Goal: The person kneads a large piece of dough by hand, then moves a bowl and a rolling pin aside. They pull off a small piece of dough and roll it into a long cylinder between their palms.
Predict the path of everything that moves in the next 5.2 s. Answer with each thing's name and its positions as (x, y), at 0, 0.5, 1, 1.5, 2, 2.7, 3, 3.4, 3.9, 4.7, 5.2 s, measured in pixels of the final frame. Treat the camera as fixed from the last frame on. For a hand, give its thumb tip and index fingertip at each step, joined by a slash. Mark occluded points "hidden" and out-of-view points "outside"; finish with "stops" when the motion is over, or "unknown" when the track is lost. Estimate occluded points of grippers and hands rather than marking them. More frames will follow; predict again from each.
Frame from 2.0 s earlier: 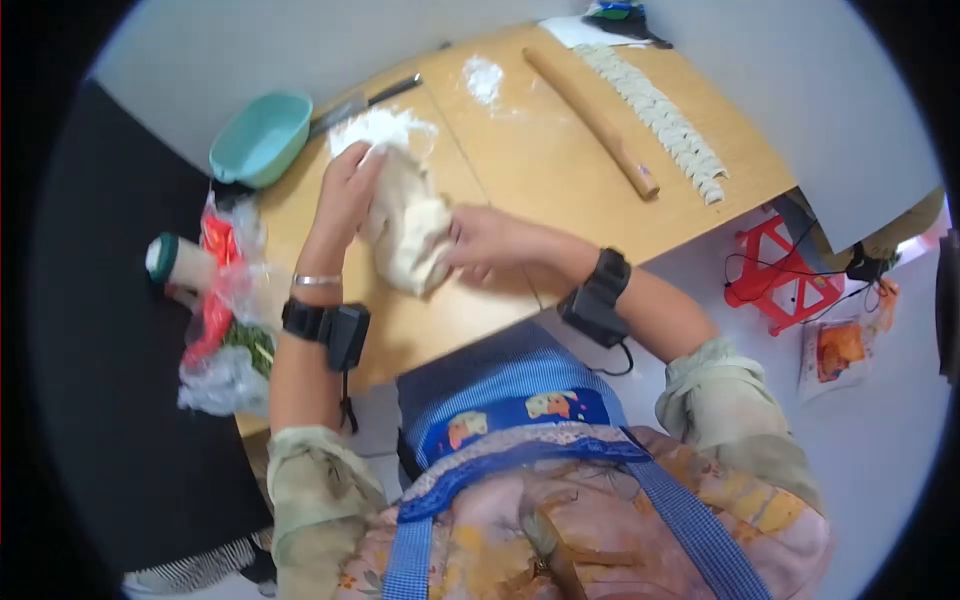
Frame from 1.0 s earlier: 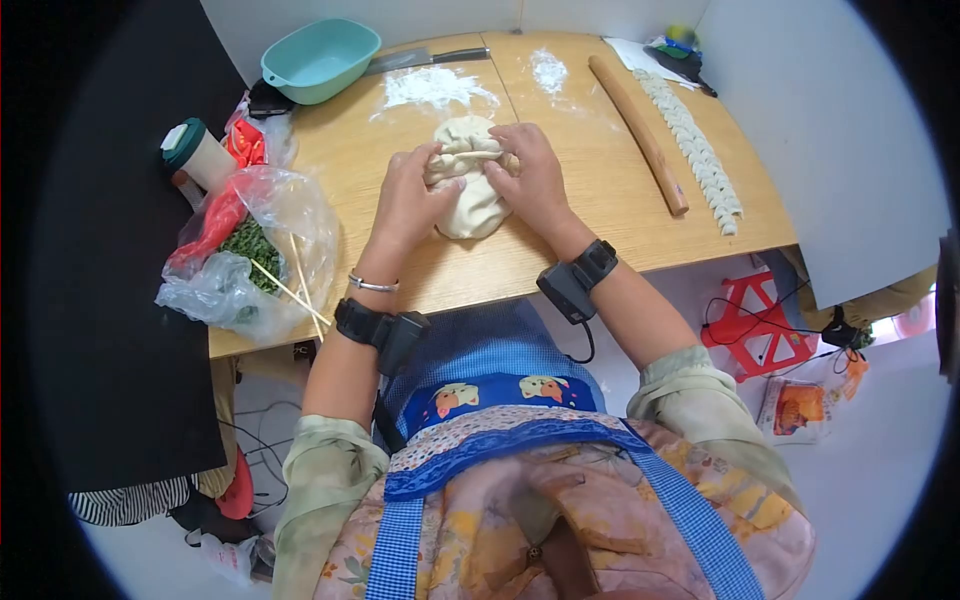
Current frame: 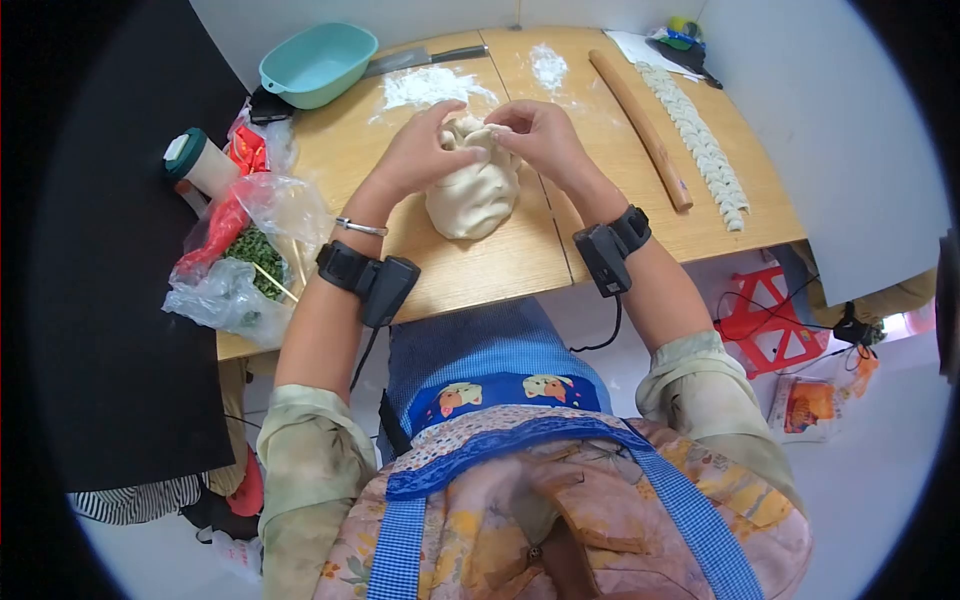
large lump of dough: (471, 183) (473, 185) (471, 210) (476, 211) (454, 214) (452, 212) (450, 207) (456, 219) (458, 215) (469, 191) (465, 191)
left hand: (471, 146)/(473, 116) (476, 136)/(465, 129) (481, 118)/(460, 116) (476, 123)/(466, 128) (465, 115)/(449, 127) (430, 147)/(419, 155) (425, 146)/(415, 123) (439, 169)/(441, 149) (429, 174)/(413, 178) (372, 159)/(362, 144) (426, 91)/(435, 88)
right hand: (491, 132)/(487, 121) (499, 126)/(496, 99) (468, 169)/(478, 140) (458, 173)/(446, 133) (448, 160)/(458, 142) (449, 166)/(449, 150) (448, 162)/(450, 147) (450, 161)/(449, 138) (438, 167)/(433, 154) (493, 126)/(505, 112) (478, 160)/(472, 141)

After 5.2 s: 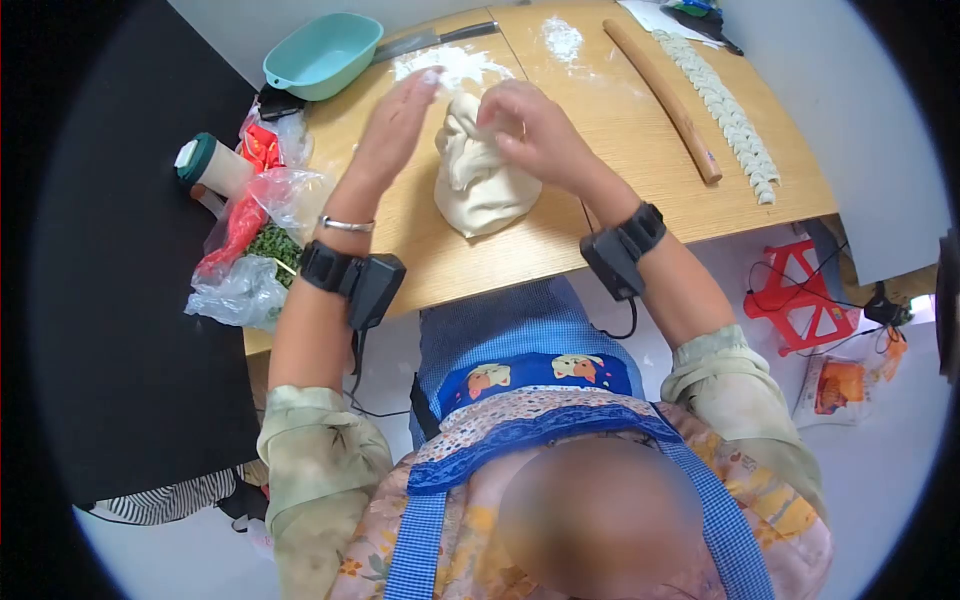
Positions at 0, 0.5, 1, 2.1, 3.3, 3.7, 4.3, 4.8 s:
large lump of dough: (483, 172) (476, 185) (483, 148) (479, 130) (490, 92) (496, 100) (561, 11) (545, 18)
left hand: (432, 73)/(443, 68) (472, 238)/(486, 176) (472, 138)/(475, 97) (464, 135)/(459, 93) (479, 109)/(463, 68) (477, 114)/(472, 68) (510, 144)/(493, 98) (506, 137)/(495, 106)
right hand: (494, 140)/(486, 120) (510, 236)/(493, 148) (495, 145)/(491, 106) (491, 123)/(493, 97) (503, 110)/(507, 72) (501, 98)/(496, 86) (562, 11)/(585, 7) (551, 41)/(575, 22)

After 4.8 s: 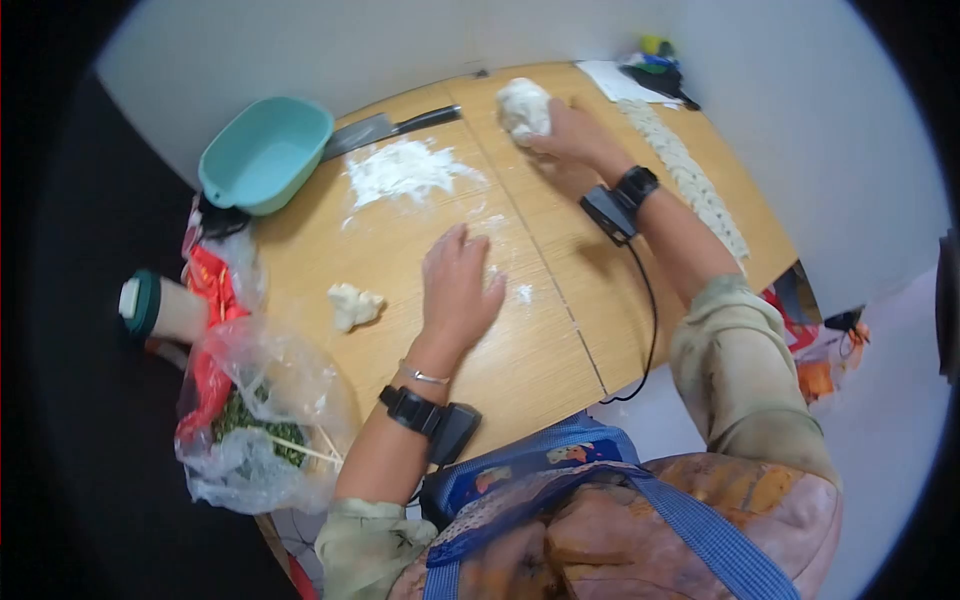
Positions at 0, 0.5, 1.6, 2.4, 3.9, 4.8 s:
small piece of dough: (355, 306) (355, 306) (355, 306) (355, 306) (496, 281) (497, 295)
teal plastic bowl: (266, 154) (262, 155) (537, 99) (529, 125) hidden hidden
left hand: (498, 274)/(482, 237) (501, 280)/(487, 239) (498, 274)/(489, 248) (493, 277)/(487, 254) (496, 243)/(481, 252) (497, 238)/(495, 240)
right hand: (528, 139)/(551, 110) (252, 221)/(253, 183) (536, 131)/(526, 125) (558, 191)/(555, 172) (503, 288)/(503, 262) (491, 311)/(498, 273)

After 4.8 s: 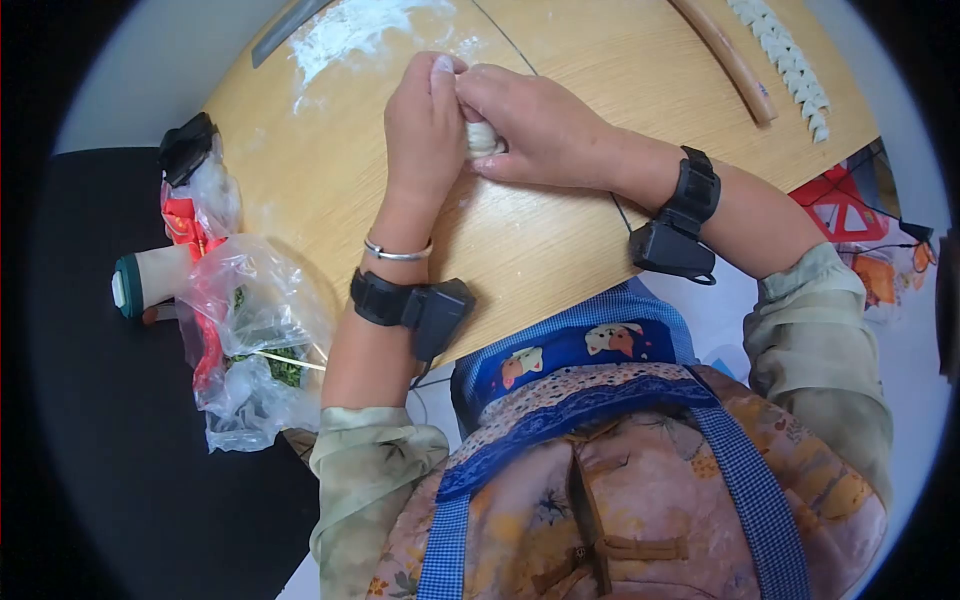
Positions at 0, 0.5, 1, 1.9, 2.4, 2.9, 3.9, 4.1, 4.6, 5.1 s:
small piece of dough: (480, 138) (475, 128) (483, 143) (473, 137) (477, 131) (481, 137) (492, 142) (484, 145) (485, 169) (472, 140)
left hand: (455, 63)/(459, 67) (440, 58)/(452, 71) (460, 60)/(456, 61) (449, 62)/(447, 103) (438, 53)/(447, 68) (462, 61)/(452, 72) (468, 64)/(457, 86) (470, 72)/(460, 93) (480, 75)/(462, 100) (442, 73)/(451, 96)
right hand: (466, 162)/(463, 108) (470, 154)/(471, 106) (486, 146)/(481, 100) (497, 153)/(502, 131) (482, 153)/(474, 108) (485, 154)/(484, 106) (480, 162)/(487, 120) (487, 153)/(492, 120) (487, 153)/(494, 119) (476, 157)/(475, 114)

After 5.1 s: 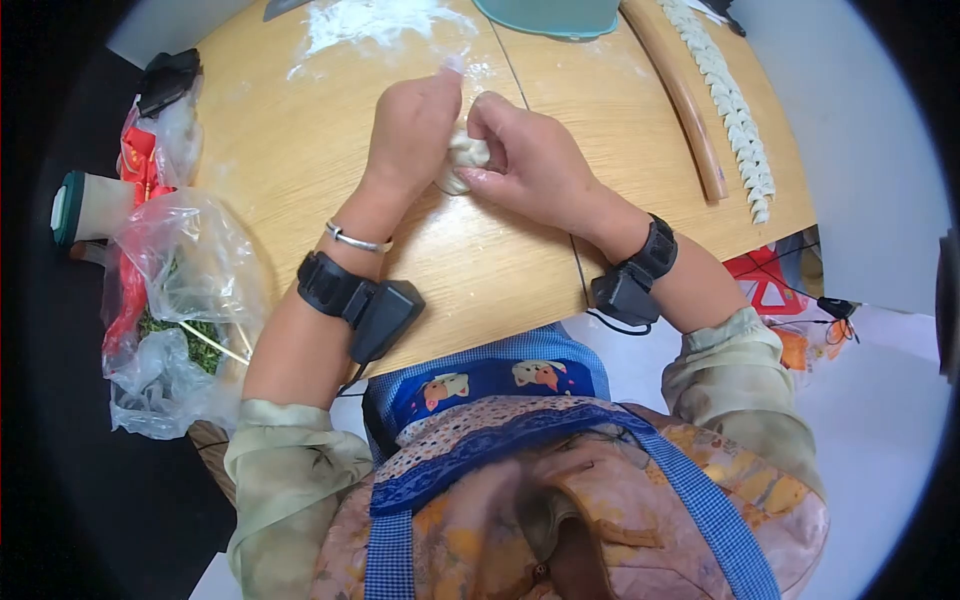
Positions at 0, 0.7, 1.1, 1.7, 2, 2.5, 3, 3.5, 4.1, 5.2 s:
left hand: (460, 87)/(456, 111) (495, 95)/(474, 108) (468, 79)/(454, 86) (466, 84)/(452, 93) (474, 77)/(471, 99) (467, 77)/(465, 83) (466, 92)/(467, 86) (468, 91)/(471, 95) (473, 83)/(465, 92) (461, 79)/(448, 98)
right hand: (464, 174)/(477, 134) (471, 175)/(485, 142) (467, 165)/(476, 119) (467, 176)/(479, 128) (464, 178)/(479, 141) (465, 175)/(478, 133) (463, 179)/(484, 135) (465, 173)/(484, 128) (457, 181)/(484, 134) (444, 179)/(459, 122)

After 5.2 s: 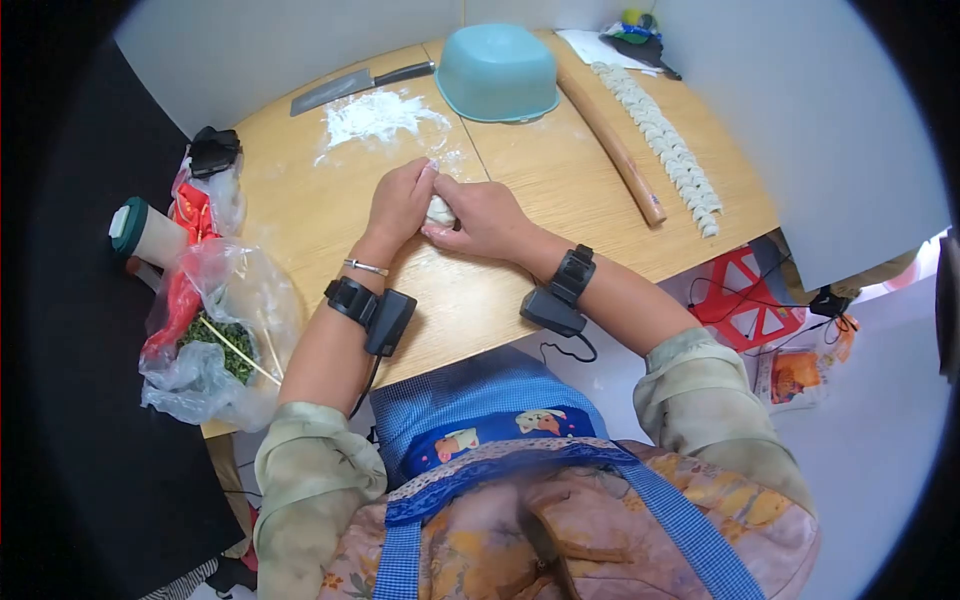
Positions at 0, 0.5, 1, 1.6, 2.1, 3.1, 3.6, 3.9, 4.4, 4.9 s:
small piece of dough: (439, 211) (445, 212) (426, 206) (432, 183) (443, 176) (448, 192) stops
left hand: (435, 162)/(430, 178) (440, 168)/(433, 181) (412, 160)/(409, 177) (445, 182)/(423, 175) (441, 172)/(432, 167) (450, 199)/(435, 186) (443, 199)/(436, 175) (436, 190)/(438, 167) stops
right hand: (428, 231)/(436, 192) (430, 231)/(443, 191) (429, 224)/(427, 189) (446, 204)/(445, 170) (447, 189)/(450, 166) (450, 170)/(454, 171) (450, 185)/(448, 172) (454, 173)/(456, 168) (455, 198)/(449, 175) (459, 196)/(457, 179)

